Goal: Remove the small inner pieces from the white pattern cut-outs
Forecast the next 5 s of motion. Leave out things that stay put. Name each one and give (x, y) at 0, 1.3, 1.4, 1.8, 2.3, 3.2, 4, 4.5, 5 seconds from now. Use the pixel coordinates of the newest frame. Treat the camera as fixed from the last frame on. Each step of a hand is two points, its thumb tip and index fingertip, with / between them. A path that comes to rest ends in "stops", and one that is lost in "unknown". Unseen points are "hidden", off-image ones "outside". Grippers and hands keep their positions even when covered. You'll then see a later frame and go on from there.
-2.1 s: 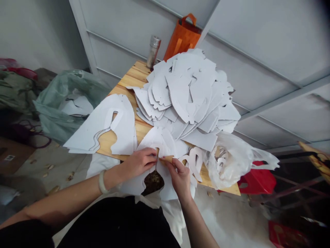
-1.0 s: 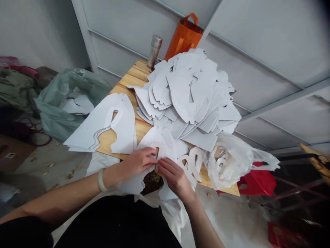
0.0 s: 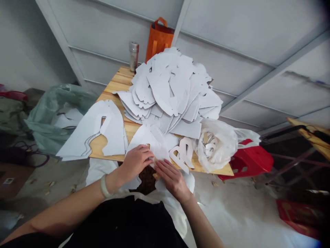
large white pattern cut-out: (156, 149) (158, 150) (157, 150) (156, 149) (150, 145) (154, 154) (106, 128) stops
left hand: (153, 160)/(153, 158) (147, 156)/(154, 158) (144, 157)/(154, 160) (137, 162)/(149, 171) (143, 157)/(150, 144) (143, 136)/(145, 133) (96, 105)/(96, 103) (143, 149)/(148, 150) (167, 158)/(168, 149)
right hand: (164, 173)/(153, 168) (164, 172)/(157, 164) (163, 168)/(156, 160) (163, 169)/(152, 159) (150, 160)/(149, 145) (161, 156)/(158, 147) (165, 158)/(161, 155) (176, 158)/(174, 159) (177, 158)/(176, 162)

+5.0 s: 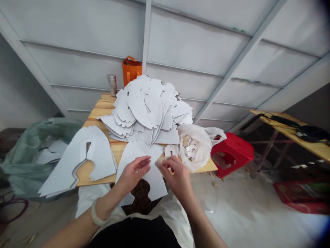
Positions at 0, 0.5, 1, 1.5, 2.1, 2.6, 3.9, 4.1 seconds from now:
small white U-shaped strip: (159, 165) (143, 175) (143, 177) (142, 177) (143, 178) (145, 180) (140, 183) (141, 180)
brown backing paper: hidden hidden hidden hidden hidden (140, 196) (145, 175) (143, 189)
left hand: (150, 167)/(151, 159) (142, 172)/(143, 167) (139, 179)/(144, 176) (139, 181)/(144, 178) (139, 181)/(145, 179) (141, 183)/(144, 181) (137, 181)/(138, 185) (137, 185)/(140, 188)
right hand: (159, 165)/(160, 169) (149, 179)/(149, 185) (143, 178)/(141, 183) (142, 175)/(143, 185) (142, 177)/(144, 187) (145, 182)/(145, 190) (143, 180)/(144, 187) (143, 177)/(146, 186)

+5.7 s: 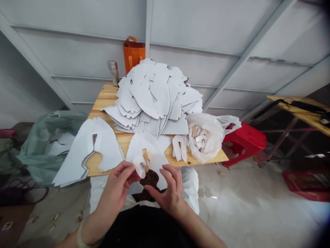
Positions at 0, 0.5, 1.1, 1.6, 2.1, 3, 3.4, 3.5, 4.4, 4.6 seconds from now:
small white U-shaped strip: (139, 164) (144, 173) (148, 164) (149, 160) (144, 145) stops
brown backing paper: (146, 158) (146, 164) (147, 175) (145, 177) hidden hidden hidden hidden hidden hidden
left hand: (136, 165)/(134, 170) (135, 168)/(135, 174) (144, 171)/(138, 162) (141, 169)/(136, 165) (140, 156)/(141, 155) (140, 154)/(143, 150) (140, 154)/(143, 150) (140, 154)/(143, 150) stops
right hand: (150, 183)/(160, 170) (157, 173)/(152, 175) (151, 171)/(157, 173) (153, 166)/(161, 160) (153, 152)/(155, 152) (150, 151)/(148, 149) stops

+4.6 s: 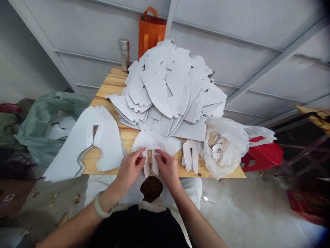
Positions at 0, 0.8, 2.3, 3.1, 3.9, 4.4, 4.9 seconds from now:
small white U-shaped strip: (150, 147) (150, 147) (153, 147) (154, 149) stops
left hand: (144, 157)/(146, 149) (144, 157)/(147, 150) (150, 150)/(155, 153) (149, 151)/(154, 153) (152, 152)/(154, 152) (152, 152)/(154, 152) (153, 155)/(154, 152)
right hand: (157, 155)/(153, 150) (157, 155)/(153, 150) (157, 155)/(154, 150) (155, 157)/(158, 156) (157, 170)/(149, 161) (158, 173)/(149, 170) (156, 185)/(147, 183)

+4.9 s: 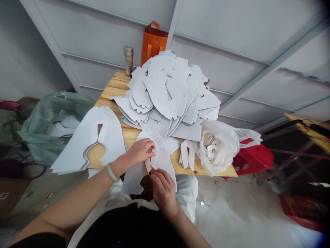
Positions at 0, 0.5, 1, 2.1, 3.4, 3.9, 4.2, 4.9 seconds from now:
brown backing paper: (151, 172) (149, 173) (149, 178) (152, 179) (151, 179) (150, 179) (149, 181) (150, 175)
left hand: (153, 153)/(154, 150) (154, 158)/(154, 150) (154, 162)/(154, 151) (154, 170)/(155, 169) (151, 170)/(153, 172) (150, 171)/(153, 174) (148, 169)/(154, 170) (139, 166)/(143, 162)
right hand: (156, 179)/(148, 177) (155, 184)/(147, 182) (150, 195)/(145, 198) (161, 179)/(158, 181) (157, 173)/(151, 173) (158, 175)/(154, 176) (163, 175)/(156, 169) (156, 175)/(148, 165)

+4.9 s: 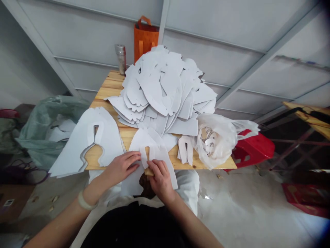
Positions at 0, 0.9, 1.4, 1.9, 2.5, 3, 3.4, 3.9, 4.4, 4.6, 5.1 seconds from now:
large white pattern cut-out: (154, 156) (154, 156) (154, 156) (154, 156) (154, 156) (154, 156) (155, 156) (155, 159) (154, 157) (154, 158) (141, 158)
small white U-shaped strip: (148, 143) (148, 143) (148, 143) (148, 143) (149, 144) (149, 144) (149, 144) (149, 145) (148, 144) (148, 145) (141, 142)
brown backing paper: (148, 172) (152, 166) (151, 171) (151, 172) (155, 173) (161, 174) (160, 178) (181, 220) (162, 215) (153, 220) (153, 220)
left hand: (137, 164)/(141, 160) (137, 164)/(143, 154) (138, 164)/(145, 158) (142, 166)/(149, 162) (142, 169)/(150, 169) (143, 169)/(149, 173) unknown
right hand: (154, 173)/(145, 163) (153, 170)/(143, 167) (153, 171)/(143, 166) (154, 173)/(145, 167) (154, 171)/(148, 173) (157, 174)/(153, 177) (156, 185)/(153, 187) (164, 212)/(151, 207) (165, 197)/(155, 197) (161, 187)/(153, 184) (168, 172)/(164, 166)

